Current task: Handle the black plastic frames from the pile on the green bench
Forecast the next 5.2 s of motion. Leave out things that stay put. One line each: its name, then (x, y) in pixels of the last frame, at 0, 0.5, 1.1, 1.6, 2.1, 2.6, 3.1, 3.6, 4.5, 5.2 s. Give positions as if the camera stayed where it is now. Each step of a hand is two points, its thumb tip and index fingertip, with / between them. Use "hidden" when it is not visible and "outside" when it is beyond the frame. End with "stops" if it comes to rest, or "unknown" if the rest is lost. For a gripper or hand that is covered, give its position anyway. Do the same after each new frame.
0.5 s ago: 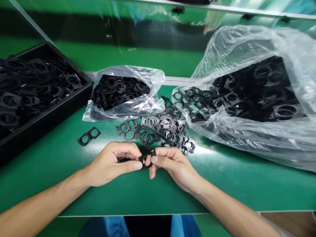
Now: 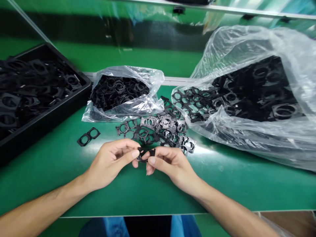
black plastic frame with clips: (146, 154) (147, 153) (146, 156) (144, 158) (146, 154) (146, 156) (146, 155) (146, 158) (146, 164) (144, 157)
left hand: (140, 151)/(142, 151) (142, 154)/(144, 150) (142, 155)/(143, 154) (143, 156)/(141, 153) (141, 155)/(140, 156) (143, 156)/(143, 164) (143, 157)/(140, 160) (145, 161)/(142, 168) (143, 164)/(143, 165) (141, 155)/(142, 155)
right hand: (145, 157)/(148, 167) (147, 153)/(148, 164) (148, 153)/(155, 162) (141, 171)/(145, 162) (150, 155)/(146, 158) (150, 156)/(148, 163) (149, 152)/(153, 165) (150, 151)/(154, 165) (148, 162)/(149, 163) (147, 160)/(149, 156)

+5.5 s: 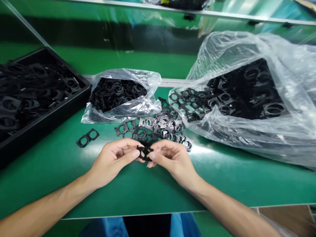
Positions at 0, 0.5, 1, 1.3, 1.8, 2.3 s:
black plastic frame with clips: (145, 153) (145, 153) (143, 153) (142, 157) (142, 158) (142, 159)
left hand: (141, 151)/(143, 149) (138, 149)/(138, 147) (137, 150)/(136, 148) (136, 152)/(140, 154) (137, 153)/(140, 158) (138, 153)/(137, 155)
right hand: (147, 154)/(149, 153) (149, 153)/(149, 155) (147, 158)/(144, 154) (142, 160)/(144, 157) (142, 162)/(145, 161) (145, 161)/(142, 162)

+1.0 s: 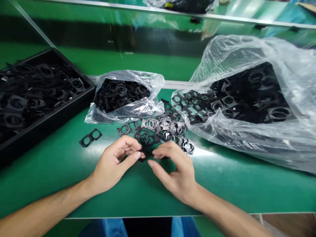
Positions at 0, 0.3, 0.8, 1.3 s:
left hand: (140, 151)/(139, 149) (139, 153)/(143, 156) (139, 155)/(143, 159) (140, 155)/(140, 156)
right hand: (150, 160)/(147, 156) (145, 161)/(147, 159) (146, 164)/(148, 163) (147, 162)/(145, 164)

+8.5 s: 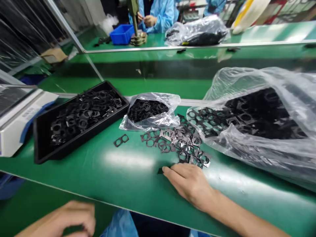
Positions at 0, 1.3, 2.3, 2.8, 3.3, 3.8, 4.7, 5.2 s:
black plastic frame with clips: (161, 171) (168, 163) stops
flat black square frame with round hole: (118, 142) (162, 157) (167, 157) stops
right hand: (168, 171)/(162, 170) (170, 160)/(169, 161) (167, 160)/(170, 156) (167, 160)/(169, 157) (169, 160)/(172, 160) (169, 162)/(172, 162) stops

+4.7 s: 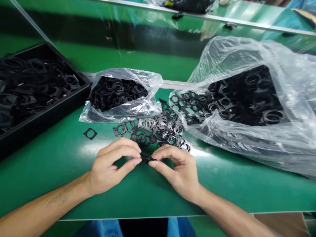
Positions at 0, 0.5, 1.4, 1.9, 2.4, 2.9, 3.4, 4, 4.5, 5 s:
left hand: (137, 155)/(139, 158) (139, 157)/(141, 155) (138, 159)/(138, 159) (137, 155)/(139, 157) (134, 153)/(146, 155) (137, 154)/(147, 152) (139, 156)/(143, 155) (141, 153)/(141, 161) (140, 157)/(143, 158) (141, 154)/(142, 158)
right hand: (148, 162)/(152, 162) (149, 162)/(150, 163) (148, 160)/(149, 161) (148, 161)/(149, 161) (152, 162)/(157, 161) (151, 162)/(145, 156) (148, 162)/(146, 163) (148, 164)/(146, 166) (147, 165)/(150, 168) (147, 162)/(146, 165)

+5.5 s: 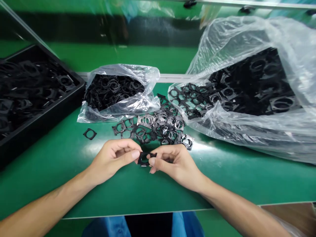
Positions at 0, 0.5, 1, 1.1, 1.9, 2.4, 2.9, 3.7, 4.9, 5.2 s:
left hand: (142, 152)/(141, 156) (140, 151)/(140, 154) (142, 156)/(143, 154) (143, 157)/(143, 154) (143, 157)/(145, 154) (143, 157)/(145, 162) (142, 156)/(142, 156) (141, 155)/(146, 153) (143, 153)/(142, 164) (144, 153)/(142, 162)
right hand: (145, 160)/(146, 163) (147, 159)/(151, 155) (152, 153)/(152, 155) (152, 153)/(152, 156) (150, 155)/(147, 154) (150, 157)/(149, 161) (144, 167)/(148, 160) (147, 162)/(151, 157) (149, 158)/(152, 164) (150, 160)/(148, 162)

